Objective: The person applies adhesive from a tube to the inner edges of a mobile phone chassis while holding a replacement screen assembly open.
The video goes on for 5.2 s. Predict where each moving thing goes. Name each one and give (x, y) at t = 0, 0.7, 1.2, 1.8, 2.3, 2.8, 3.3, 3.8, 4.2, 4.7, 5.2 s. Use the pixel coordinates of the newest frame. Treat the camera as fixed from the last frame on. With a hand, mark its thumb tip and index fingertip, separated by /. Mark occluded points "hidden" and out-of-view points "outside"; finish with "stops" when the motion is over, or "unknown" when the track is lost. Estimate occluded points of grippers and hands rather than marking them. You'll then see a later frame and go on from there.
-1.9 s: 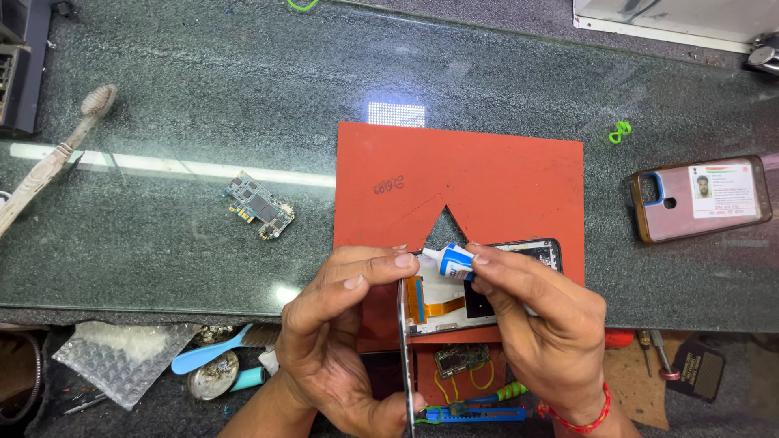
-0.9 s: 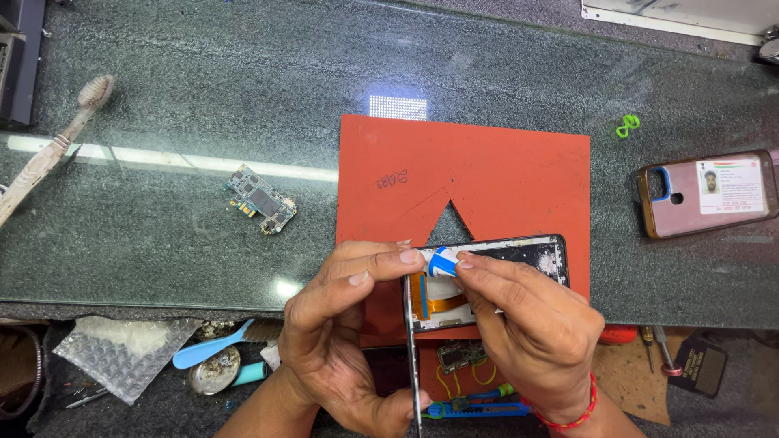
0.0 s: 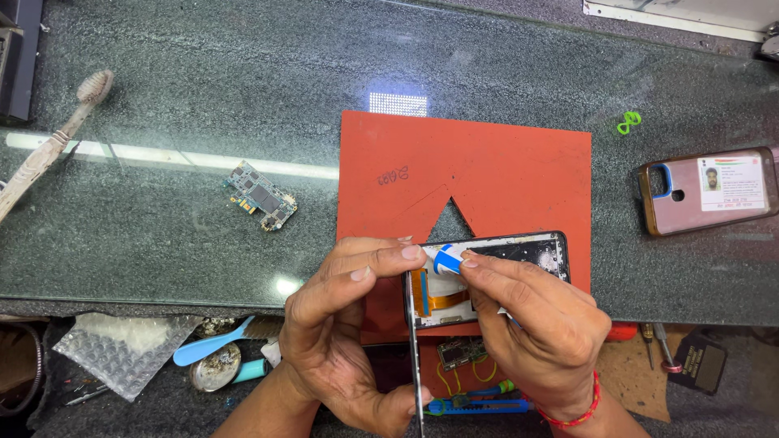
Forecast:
blue and white adhesive tube: (456, 262) (465, 263) (458, 263) (471, 264) (486, 264) (500, 263) (502, 262) (522, 265) (535, 263) (574, 271) (549, 266)
replacement phone screen assembly: (413, 352) (411, 350) (412, 350) (413, 351) (411, 349) (408, 348) (408, 348) (408, 347) (406, 347) (401, 344) (400, 342)
left hand: (429, 397)/(365, 275) (424, 395)/(362, 272) (426, 398)/(366, 271) (429, 393)/(366, 271) (429, 392)/(364, 270) (430, 392)/(362, 270) (433, 395)/(365, 273) (432, 393)/(359, 273) (432, 395)/(356, 270) stops
right hand: (471, 276)/(468, 259) (476, 271)/(476, 258) (472, 274)/(469, 259) (483, 271)/(483, 258) (497, 270)/(501, 258) (510, 269)/(519, 261) (513, 268)/(521, 261) (531, 271)/(542, 263) (540, 269)/(553, 258) (566, 270)/(585, 262) (547, 272)/(564, 261)

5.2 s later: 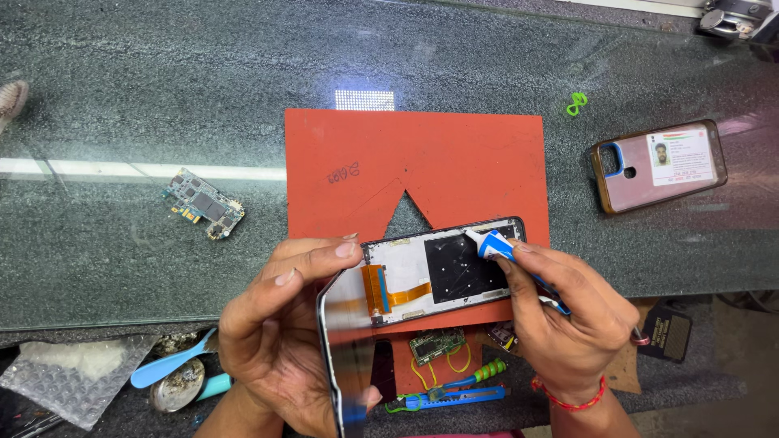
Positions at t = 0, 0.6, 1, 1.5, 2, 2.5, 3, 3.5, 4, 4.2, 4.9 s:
blue and white adhesive tube: (508, 252) (505, 250) (510, 249) (519, 309) (499, 301) (503, 295) (501, 294) (497, 296) (509, 173) (499, 179) (490, 164)
replacement phone screen assembly: (347, 348) (349, 348) (347, 346) (350, 347) (352, 344) (351, 342) (351, 341) (351, 342) (345, 342) (344, 340) (342, 331)
right hand: (506, 258)/(522, 245) (506, 256)/(518, 244) (515, 258)/(528, 249) (525, 299)/(483, 238) (507, 290)/(466, 237) (510, 289)/(470, 231) (505, 288)/(470, 231) (505, 288)/(472, 239) (520, 151)/(529, 134) (515, 154)/(535, 140) (483, 233)/(480, 219)

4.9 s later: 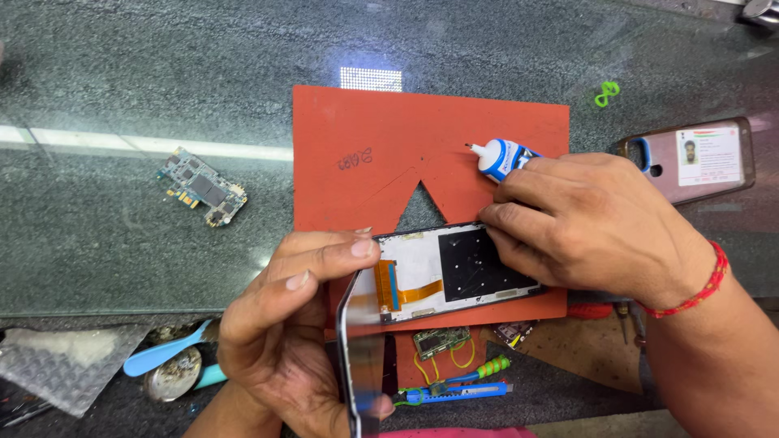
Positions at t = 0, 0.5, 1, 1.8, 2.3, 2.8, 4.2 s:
blue and white adhesive tube: (516, 161) (531, 175) (555, 212) (534, 218) (540, 216) (616, 158) (560, 168)
replacement phone screen assembly: (362, 347) (355, 334) (352, 331) (350, 333) (351, 333) (351, 333) (362, 350)
left hand: (400, 411)/(297, 279) (358, 386)/(287, 290) (354, 371)/(297, 294) (355, 367)/(296, 296) (357, 377)/(293, 292) (370, 372)/(294, 290) (398, 392)/(303, 284)
right hand: (503, 235)/(502, 220) (540, 170)/(556, 154) (573, 222)/(563, 187) (558, 228)/(530, 207) (563, 228)/(540, 205) (581, 193)/(587, 161) (474, 227)/(468, 206)

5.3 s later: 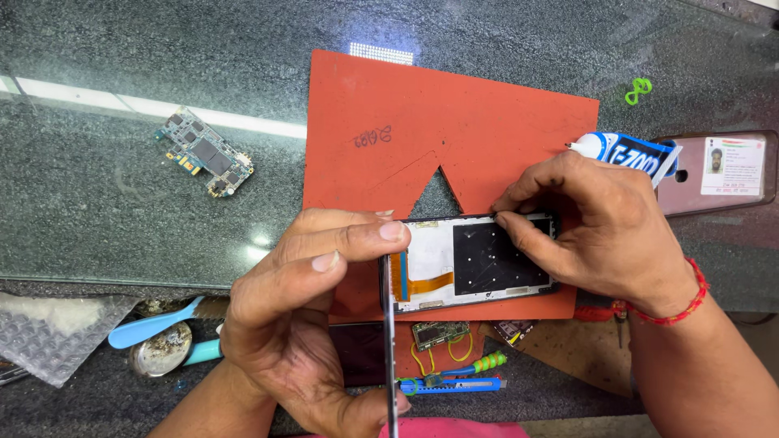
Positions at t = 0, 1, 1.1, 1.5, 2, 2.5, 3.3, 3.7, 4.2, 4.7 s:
left hand: (416, 399)/(338, 264) (415, 403)/(333, 263) (419, 402)/(332, 265) (413, 399)/(330, 265) (410, 393)/(328, 260) (413, 393)/(325, 259) (410, 386)/(330, 255) stops
right hand: (505, 221)/(523, 196) (509, 226)/(523, 210) (510, 227)/(520, 210) (516, 211)/(526, 190) (509, 220)/(523, 208) (513, 221)/(516, 195) (504, 217)/(518, 198) (504, 214)/(517, 202) stops

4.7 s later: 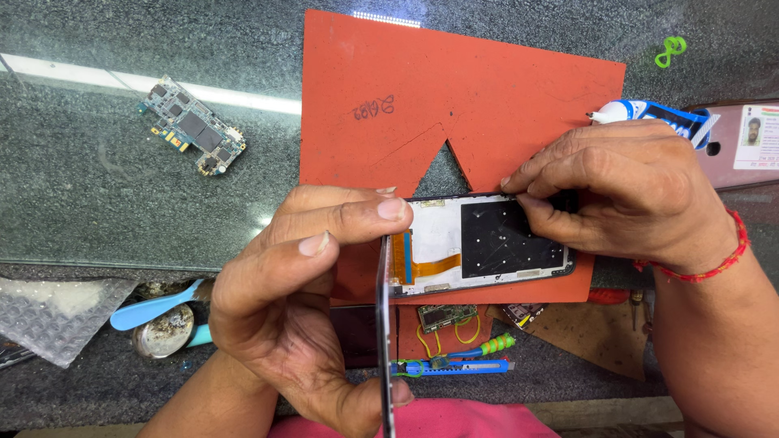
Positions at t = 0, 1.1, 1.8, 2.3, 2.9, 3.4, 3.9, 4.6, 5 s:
replacement phone screen assembly: (386, 325) (384, 323) (378, 328) (379, 327) (367, 328) (379, 323) stops
left hand: (415, 381)/(318, 245) (417, 395)/(315, 245) (415, 414)/(311, 248) (411, 409)/(312, 244) (403, 412)/(295, 246) (411, 389)/(311, 246) (411, 395)/(314, 248) (413, 398)/(312, 243) (411, 394)/(311, 238)
right hand: (520, 198)/(536, 183) (552, 188)/(561, 179) (555, 189)/(568, 173) (545, 204)/(550, 184) (547, 206)/(537, 181) (557, 204)/(530, 185) (542, 202)/(539, 182) (562, 206)/(509, 185) (557, 206)/(515, 185)

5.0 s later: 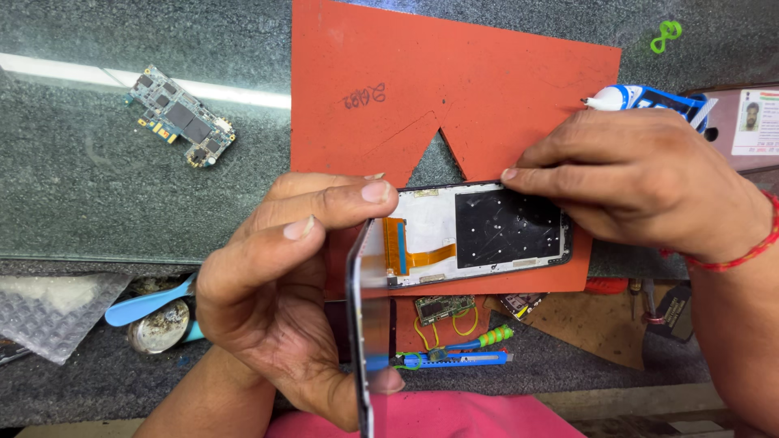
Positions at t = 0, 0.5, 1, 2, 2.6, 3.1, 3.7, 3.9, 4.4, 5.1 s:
blue and white adhesive tube: (650, 102) (650, 102) (656, 125) (674, 220) (639, 225) (623, 224) (618, 224) (614, 225) (614, 225) (623, 224)
replacement phone screen assembly: (369, 318) (356, 330) (333, 326) (328, 303) (341, 315) stops
left hand: (406, 390)/(297, 232) (404, 386)/(296, 234) (408, 374)/(275, 256) (388, 349)/(280, 216) (385, 374)/(271, 229) (386, 376)/(275, 237) (390, 379)/(285, 242) stops
right hand: (556, 199)/(512, 178) (579, 185)/(565, 162) (646, 148)/(676, 104) (661, 220)/(689, 196) (626, 233)/(658, 224) (608, 235)/(643, 223) (604, 233)/(638, 223) (603, 233)/(636, 224) (605, 231)/(637, 225) (614, 232)/(643, 226)

